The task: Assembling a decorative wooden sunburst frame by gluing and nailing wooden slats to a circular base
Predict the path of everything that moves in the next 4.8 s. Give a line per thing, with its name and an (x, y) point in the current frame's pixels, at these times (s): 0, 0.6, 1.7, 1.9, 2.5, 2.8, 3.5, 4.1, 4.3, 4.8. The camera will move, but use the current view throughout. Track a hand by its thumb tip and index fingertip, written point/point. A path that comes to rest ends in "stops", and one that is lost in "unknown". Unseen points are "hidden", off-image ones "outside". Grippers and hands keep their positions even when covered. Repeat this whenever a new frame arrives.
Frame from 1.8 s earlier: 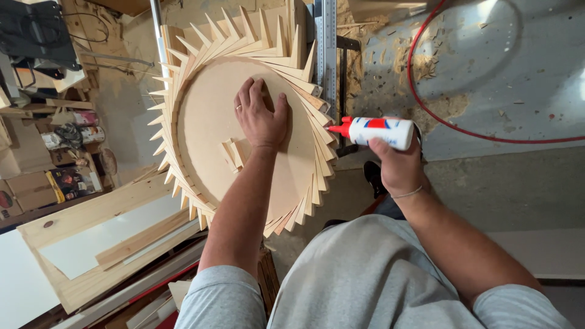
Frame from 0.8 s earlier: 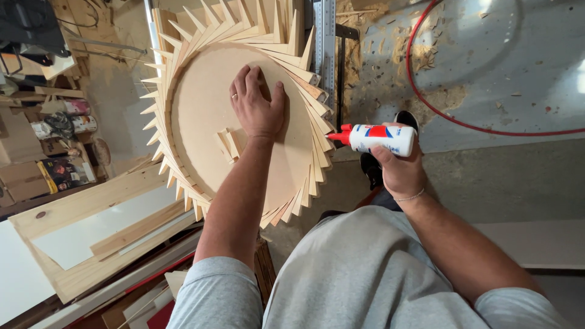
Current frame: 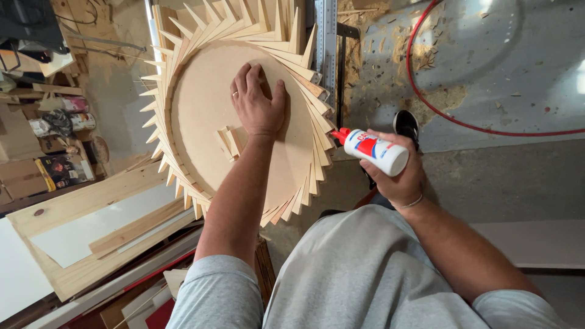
white glue bottle with red nozzle: (372, 150) (366, 157) (371, 153) (375, 147) (375, 148) (377, 150) (379, 118) (392, 151) (385, 151) (368, 182)
right hand: (359, 161)/(380, 138) (355, 171)/(377, 146) (361, 164)/(381, 142) (370, 159)/(388, 135) (369, 159)/(387, 137) (365, 162)/(387, 139) (377, 122)/(385, 112) (396, 157)/(401, 142) (386, 159)/(394, 142) (358, 196)/(378, 169)

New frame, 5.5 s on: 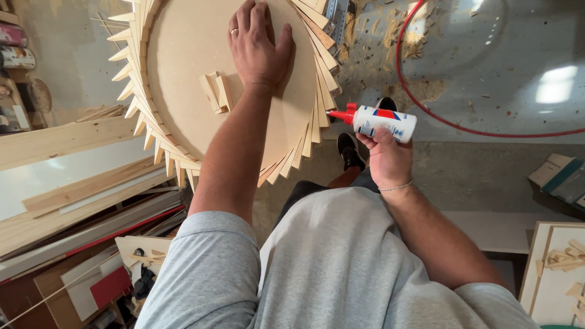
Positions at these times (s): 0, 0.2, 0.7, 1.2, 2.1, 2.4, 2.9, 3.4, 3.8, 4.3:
white glue bottle with red nozzle: (378, 122) (379, 123) (366, 138) (353, 153) (356, 148) (377, 119) (416, 108) (439, 105) (431, 94) (397, 73)
round wooden sunburst frame: (227, 66) (227, 66) (226, 67) (225, 68) (226, 69) (224, 70) (220, 69) (225, 75) (230, 78) (248, 76)
left hand: (286, 28)/(266, 6) (286, 28)/(266, 7) (285, 29)/(265, 7) (285, 28)/(266, 9) (285, 29)/(266, 8) (286, 27)/(267, 16) (302, 176)/(278, 160) (300, 177)/(281, 165) (335, 151)/(306, 140) (332, 108)/(306, 83)
right hand: (379, 130)/(386, 116) (381, 130)/(388, 116) (355, 151)/(379, 128) (346, 162)/(362, 151) (341, 159)/(365, 139) (374, 125)/(386, 115) (448, 103)/(407, 108) (466, 102)/(430, 105) (448, 94)/(431, 97) (400, 79)/(417, 70)

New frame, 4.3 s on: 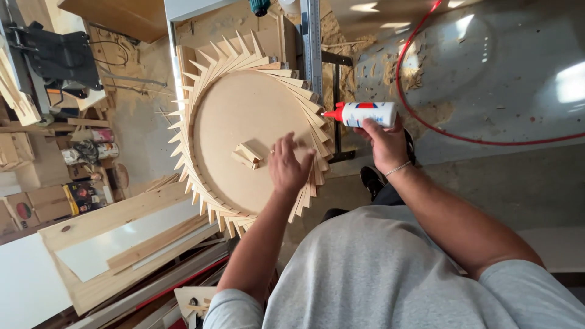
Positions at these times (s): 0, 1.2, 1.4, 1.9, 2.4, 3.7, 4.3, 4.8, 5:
white glue bottle with red nozzle: (364, 114) (360, 114) (361, 113) (360, 114) (360, 117) (352, 119) (361, 107) (382, 115) (370, 126)
left hand: (316, 150)/(295, 135) (307, 132)/(290, 118) stops
right hand: (366, 118)/(380, 108) (358, 119)/(369, 107) (360, 118)/(371, 106) (359, 120)/(372, 106) (351, 123)/(366, 111) (346, 128)/(361, 110) (363, 105)/(375, 105) (391, 111)/(385, 112) (370, 131)/(382, 119)

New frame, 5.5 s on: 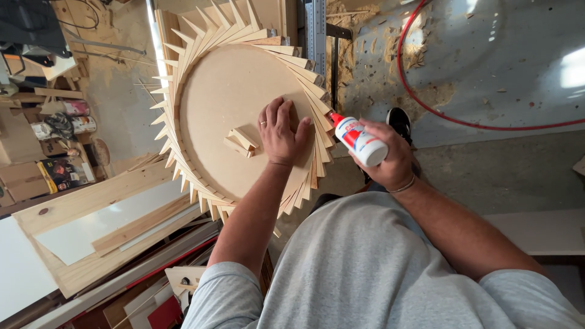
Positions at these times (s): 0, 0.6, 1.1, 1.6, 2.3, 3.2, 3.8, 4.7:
white glue bottle with red nozzle: (358, 140) (371, 119) (370, 122) (370, 121) (370, 125) (369, 135) (374, 136) (389, 125)
right hand: (349, 151)/(365, 127) (367, 127)/(384, 114) (362, 131)/(381, 113) (363, 128)/(382, 113) (363, 134)/(381, 116) (358, 145)/(380, 121) (366, 145)/(383, 127) (401, 125)/(390, 119)

